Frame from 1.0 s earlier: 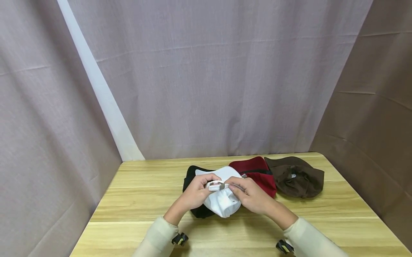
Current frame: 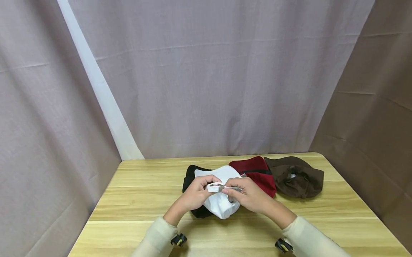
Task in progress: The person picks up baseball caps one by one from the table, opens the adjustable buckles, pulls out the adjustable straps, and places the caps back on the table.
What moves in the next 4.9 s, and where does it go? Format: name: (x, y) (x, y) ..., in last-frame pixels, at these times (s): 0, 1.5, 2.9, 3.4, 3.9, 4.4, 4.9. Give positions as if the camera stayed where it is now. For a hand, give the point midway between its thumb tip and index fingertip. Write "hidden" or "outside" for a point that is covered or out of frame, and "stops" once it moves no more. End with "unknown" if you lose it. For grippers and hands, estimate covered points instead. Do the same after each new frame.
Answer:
left hand: (228, 189) (228, 189) (227, 189) (228, 189) (228, 190) (228, 184) (228, 175)
right hand: (232, 193) (231, 191) (231, 192) (232, 195) (234, 195) (232, 198) (233, 180)

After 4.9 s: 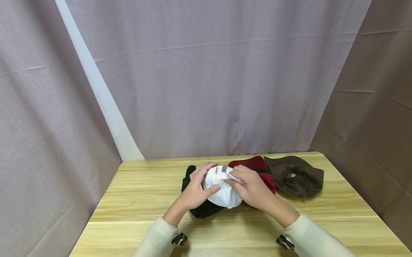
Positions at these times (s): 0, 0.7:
white baseball cap: (223, 187) (222, 172)
left hand: (227, 175) (219, 167)
right hand: (232, 180) (230, 163)

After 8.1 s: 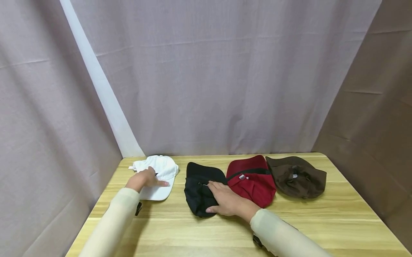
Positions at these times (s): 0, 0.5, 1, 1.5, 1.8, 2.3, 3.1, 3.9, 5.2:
black baseball cap: (204, 188) (204, 188) (204, 189) (203, 187) (209, 185) (222, 186) (224, 189) (224, 190) (220, 191)
left hand: (167, 175) (171, 172) (185, 165) (190, 162) (198, 165) (220, 173) (222, 180) stops
right hand: (214, 196) (215, 196) (218, 188) (224, 182) (229, 174) (239, 173) (232, 175) (227, 176) (228, 179)

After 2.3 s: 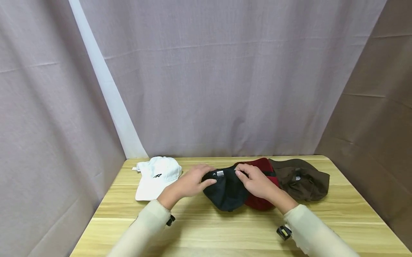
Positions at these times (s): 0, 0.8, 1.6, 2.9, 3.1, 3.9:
right hand: (242, 175) (235, 177) (230, 178) stops

